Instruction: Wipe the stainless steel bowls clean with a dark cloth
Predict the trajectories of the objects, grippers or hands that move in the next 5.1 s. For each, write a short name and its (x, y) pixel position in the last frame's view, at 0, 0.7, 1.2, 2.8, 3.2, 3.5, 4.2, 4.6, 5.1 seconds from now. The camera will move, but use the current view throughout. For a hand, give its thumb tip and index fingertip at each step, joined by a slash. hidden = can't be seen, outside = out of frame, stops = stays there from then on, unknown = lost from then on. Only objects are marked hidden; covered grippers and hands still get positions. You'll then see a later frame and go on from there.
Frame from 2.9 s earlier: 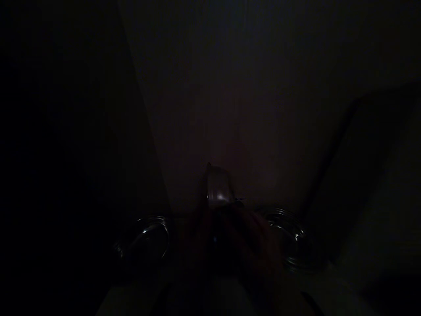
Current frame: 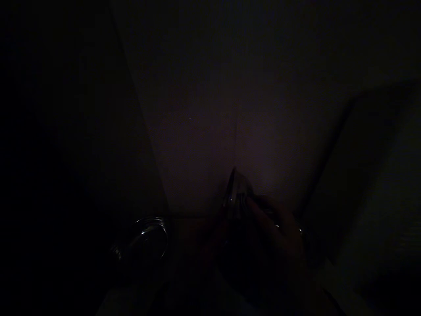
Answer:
stainless steel bowl: (237, 193) (223, 193) (222, 191) (224, 192) (236, 191) (233, 191) (233, 194) stops
dark cloth: (242, 228) (233, 221) (239, 218) (241, 210) (244, 215) (239, 228) (238, 228) (244, 229) (242, 231)
left hand: (225, 214)/(227, 204) (208, 208)/(210, 202) (206, 203)/(212, 204) (211, 202)/(218, 196) (218, 216)/(217, 215) (217, 213)/(218, 208) (220, 215)/(219, 211) (236, 218)/(235, 207) (244, 217)/(238, 208)
right hand: (252, 223)/(247, 199) (235, 239)/(225, 221) (235, 238)/(236, 215) (244, 242)/(229, 225) (248, 220)/(251, 194) (241, 225)/(243, 203) (236, 231)/(228, 212) (243, 225)/(237, 202) (242, 233)/(239, 208)

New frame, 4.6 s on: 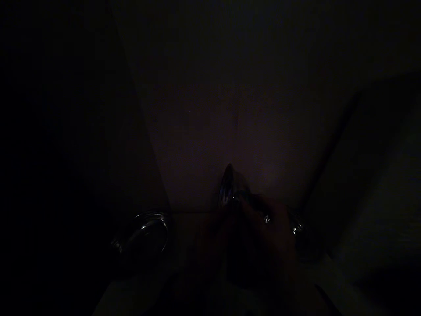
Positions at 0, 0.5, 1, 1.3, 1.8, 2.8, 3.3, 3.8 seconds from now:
stainless steel bowl: (232, 190) (232, 191) (229, 218) (223, 253) (224, 270) (230, 204) (226, 197) (224, 198)
dark cloth: (243, 224) (241, 226) (251, 266) (255, 274) (253, 277) (244, 234) (236, 228) (234, 218)
left hand: (236, 213)/(235, 202) (244, 212)/(238, 203) (250, 250)/(246, 230) (251, 286)/(248, 256) (253, 300)/(252, 272) (224, 203)/(235, 206) (217, 201)/(227, 200) (213, 199)/(225, 203)
right hand: (243, 220)/(237, 197) (241, 228)/(238, 203) (251, 291)/(250, 251) outside/(249, 292) outside/(242, 301) (245, 235)/(232, 212) (235, 233)/(228, 216) (242, 235)/(225, 223)

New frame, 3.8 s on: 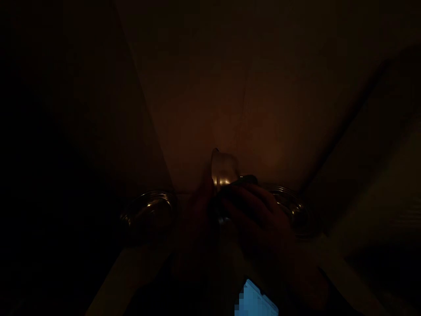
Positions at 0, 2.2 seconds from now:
stainless steel bowl: (224, 176) (233, 178)
dark cloth: (234, 195) (245, 186)
right hand: (241, 211)/(224, 200) (233, 215)/(221, 200)

